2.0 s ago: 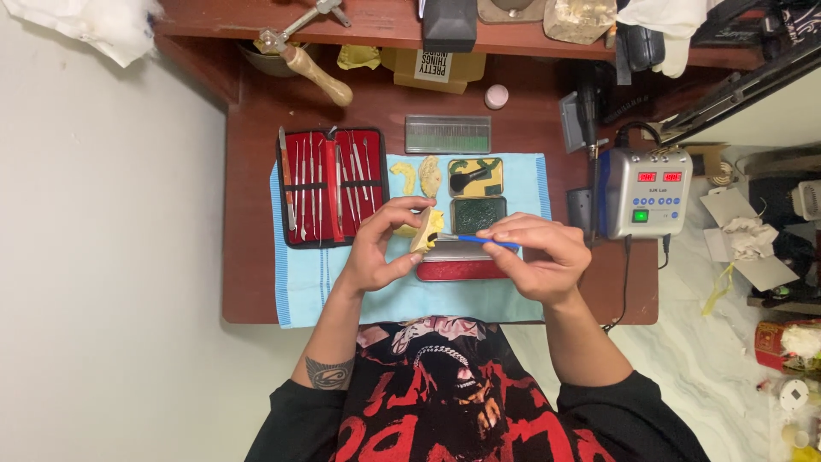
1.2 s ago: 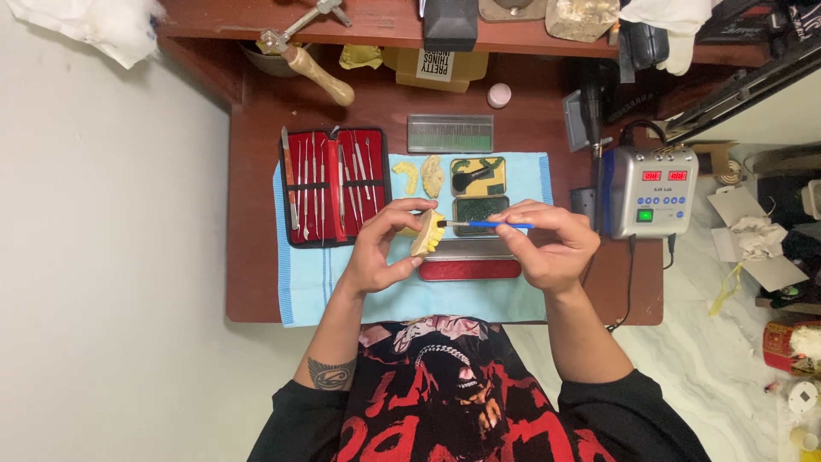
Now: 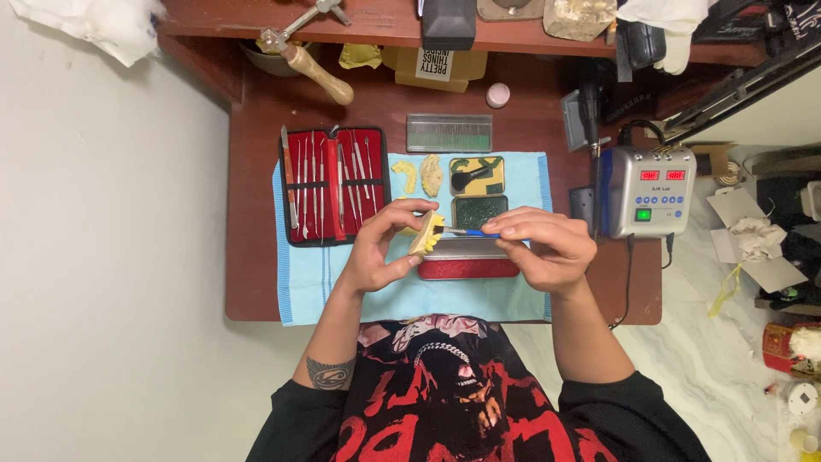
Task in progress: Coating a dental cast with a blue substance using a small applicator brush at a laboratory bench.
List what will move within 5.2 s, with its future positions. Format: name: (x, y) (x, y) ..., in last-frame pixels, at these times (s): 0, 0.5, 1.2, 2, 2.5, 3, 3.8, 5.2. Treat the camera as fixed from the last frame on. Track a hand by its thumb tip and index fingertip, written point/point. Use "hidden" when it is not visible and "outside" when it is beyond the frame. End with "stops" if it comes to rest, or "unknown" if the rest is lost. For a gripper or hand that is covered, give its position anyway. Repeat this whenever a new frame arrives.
left hand: (421, 260)/(419, 231) (423, 260)/(421, 231) (420, 255)/(418, 225) (422, 250)/(417, 222) (423, 250)/(418, 222) (425, 244)/(420, 220) (401, 224)/(425, 220) (400, 224)/(435, 215)
right hand: (492, 238)/(501, 238) (485, 249)/(494, 250) (489, 243)/(499, 243) (491, 242)/(499, 242) (490, 244)/(499, 244) (483, 248)/(492, 250) (482, 245)/(486, 251) (482, 237)/(481, 244)

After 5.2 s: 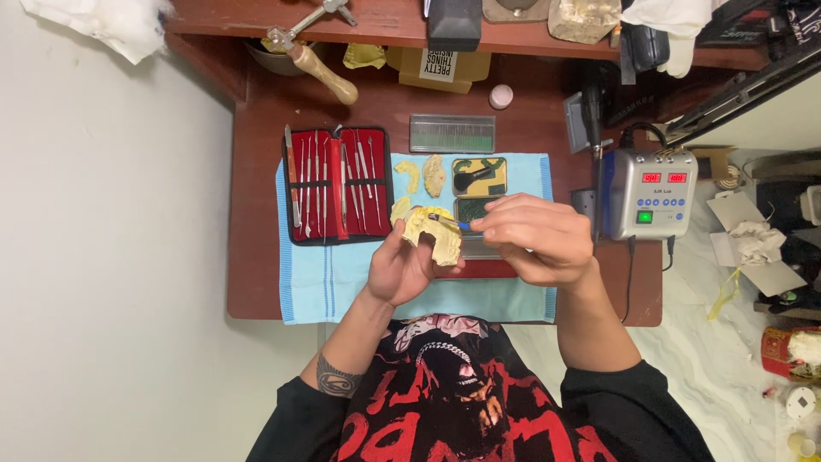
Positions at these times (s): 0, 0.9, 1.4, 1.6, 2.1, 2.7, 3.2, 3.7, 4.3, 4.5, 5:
blue-handled applicator brush: (468, 227) (475, 223) (471, 222) (467, 221) (462, 224) (468, 221) (475, 219) (479, 208) (471, 201) stops
left hand: (402, 223)/(437, 215) (405, 227)/(436, 213) (402, 226)/(429, 217) (404, 226)/(431, 220) (403, 222)/(442, 215) (401, 217)/(447, 220) (397, 214)/(458, 239) stops
right hand: (485, 237)/(484, 243) (495, 233)/(493, 239) (488, 233)/(486, 240) (483, 232)/(480, 238) (479, 236)/(476, 244) (485, 231)/(482, 237) (496, 225)/(494, 231) (500, 204)/(500, 204) (486, 192)/(486, 194) stops

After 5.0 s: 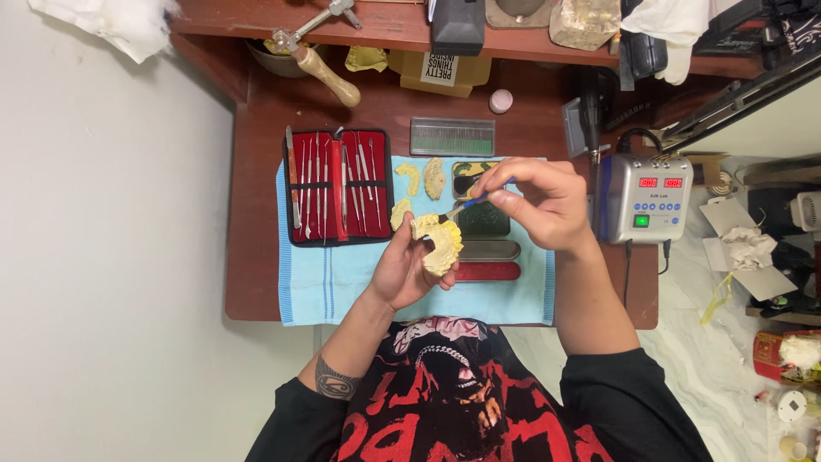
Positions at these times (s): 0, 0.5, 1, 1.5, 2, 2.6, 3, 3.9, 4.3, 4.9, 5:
blue-handled applicator brush: (473, 201) (480, 218) (481, 226) (486, 223) (479, 212) (485, 203) (479, 203) (490, 210) (491, 208) (483, 205) (488, 202)
left hand: (404, 215)/(456, 241) (431, 242)/(437, 226) (437, 243)/(436, 225) (433, 244)/(436, 225) (418, 237)/(440, 223) (417, 234)/(433, 217) (415, 234)/(431, 220) (407, 221)/(427, 213) stops
right hand: (488, 192)/(488, 192) (504, 218)/(507, 218) (502, 230)/(506, 232) (506, 223)/(510, 227) (499, 216)/(501, 219) (498, 209)/(499, 211) (495, 203)/(494, 207) (511, 204)/(510, 204) (507, 203)/(506, 206) stops

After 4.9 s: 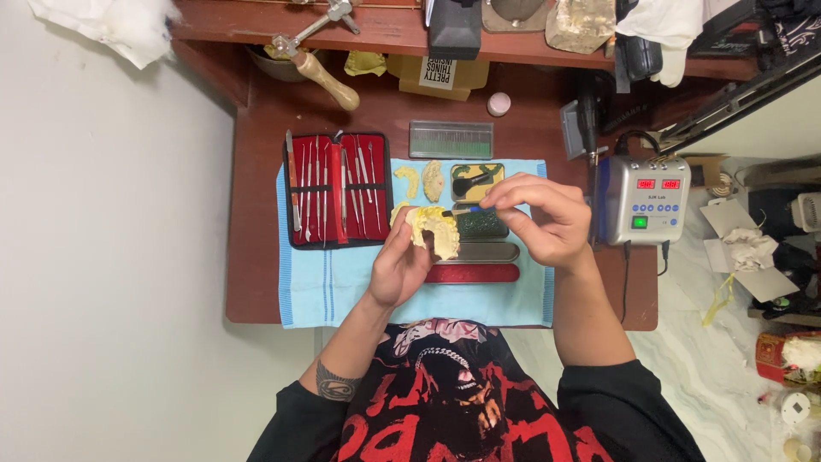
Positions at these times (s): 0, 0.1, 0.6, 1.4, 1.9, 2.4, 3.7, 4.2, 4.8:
pale yellow horseshoe dental cast: (436, 228) (435, 227) (437, 227) (439, 232) (440, 234) (440, 232) (425, 200) (431, 213) (431, 218)
blue-handled applicator brush: (480, 208) (485, 205) (484, 210) (468, 214) (466, 213) (475, 209) (520, 211) (521, 216) (526, 215)
left hand: (405, 223)/(426, 213) (404, 222)/(425, 211) (407, 219)/(429, 210) (407, 220)/(433, 211) (409, 220)/(434, 209) (409, 222)/(432, 213) (404, 202)/(409, 194) (412, 209)/(401, 187) (416, 214)/(415, 214)
right hand: (497, 208)/(498, 210) (501, 204)/(503, 206) (501, 209)/(503, 211) (484, 217)/(485, 220) (482, 214)/(482, 217) (489, 210)/(489, 213) (537, 211)/(540, 211) (544, 216)/(546, 215) (547, 214)/(549, 214)

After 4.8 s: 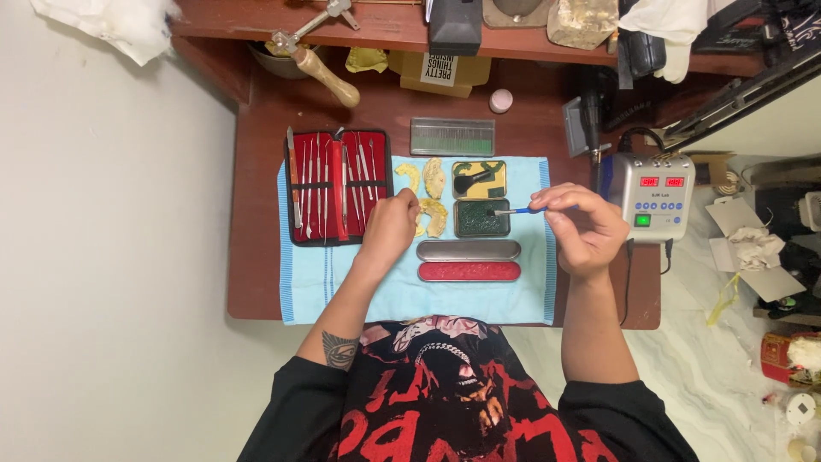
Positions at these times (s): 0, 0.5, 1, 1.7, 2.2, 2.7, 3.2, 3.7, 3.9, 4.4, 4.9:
blue-handled applicator brush: (526, 210) (527, 210) (530, 213) (540, 213) (554, 212) (642, 223) (644, 221) (600, 215) (586, 214) (568, 210) (557, 216)
long silver tin of red wax: (468, 261) (470, 261) (473, 259) (479, 270) (475, 271) (539, 180) (533, 198) stops
left hand: (417, 210)/(416, 210) (452, 284)/(452, 262) (450, 286)/(454, 260) (466, 281)/(466, 276) (465, 281)/(469, 276) (538, 191)/(537, 171) (553, 209)/(533, 188) (476, 240)/(487, 205) (469, 253)/(477, 220) (469, 252)/(473, 221) (381, 130)/(371, 115)
right hand: (548, 209)/(550, 210) (549, 210)/(550, 209) (551, 215)/(552, 214) (559, 215)/(562, 214) (576, 212)/(578, 213) (671, 232)/(683, 229) (673, 234)/(683, 229) (625, 223)/(633, 218) (610, 218)/(618, 218) (590, 212)/(596, 212) (579, 218)/(584, 217)

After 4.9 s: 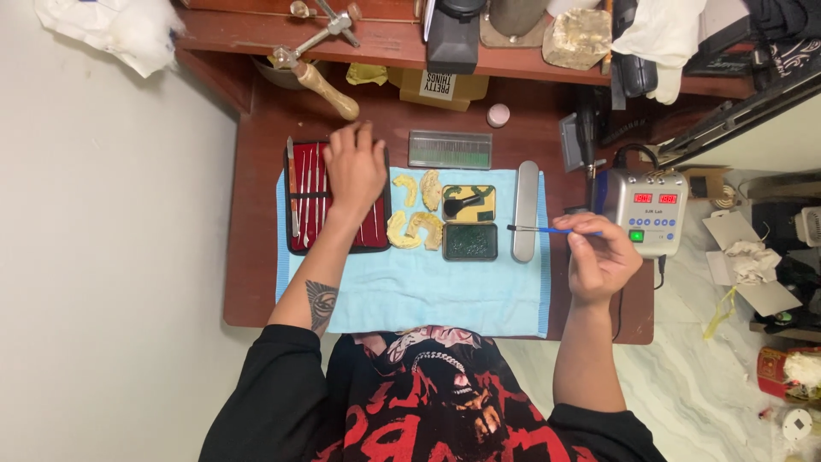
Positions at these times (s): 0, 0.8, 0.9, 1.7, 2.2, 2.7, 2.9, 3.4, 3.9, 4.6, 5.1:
blue-handled applicator brush: (552, 230) (515, 219) (514, 220) (514, 209) (512, 209) (496, 197) (497, 183) (501, 97) (502, 124) (483, 132) (484, 131)
large yellow dental cast with writing on its base: (367, 74) (360, 78) (349, 78) (401, 237) (417, 248) (417, 256) (397, 260) (404, 262) (424, 268) (428, 284) (428, 284)
small clear round jar: (498, 117) (498, 117) (498, 117) (498, 117) (498, 117) (498, 117) (498, 117) (497, 118) (491, 142) (473, 151) (472, 151)
pink round jar lid: (499, 114) (499, 114) (499, 114) (499, 114) (499, 114) (499, 114) (499, 114) (496, 115) (489, 140) (473, 147) (473, 148)
left hand: (380, 141)/(371, 127) (351, 84)/(344, 93) (343, 88)/(341, 102) (389, 236)/(370, 232) (403, 249)/(382, 250) (418, 264)/(412, 225) (415, 265)/(418, 225) (413, 263)/(403, 228) (411, 277)/(408, 254) (418, 288)/(418, 269) (417, 288)/(417, 271)
right hand: (573, 233)/(578, 232) (528, 220)/(530, 219) (527, 220)/(527, 219) (522, 209)/(528, 205) (519, 214)/(528, 211) (491, 215)/(498, 192) (502, 191)/(493, 187) (486, 128)/(508, 115) (482, 152)/(508, 137) (472, 161)/(492, 144) (475, 163)/(492, 144)

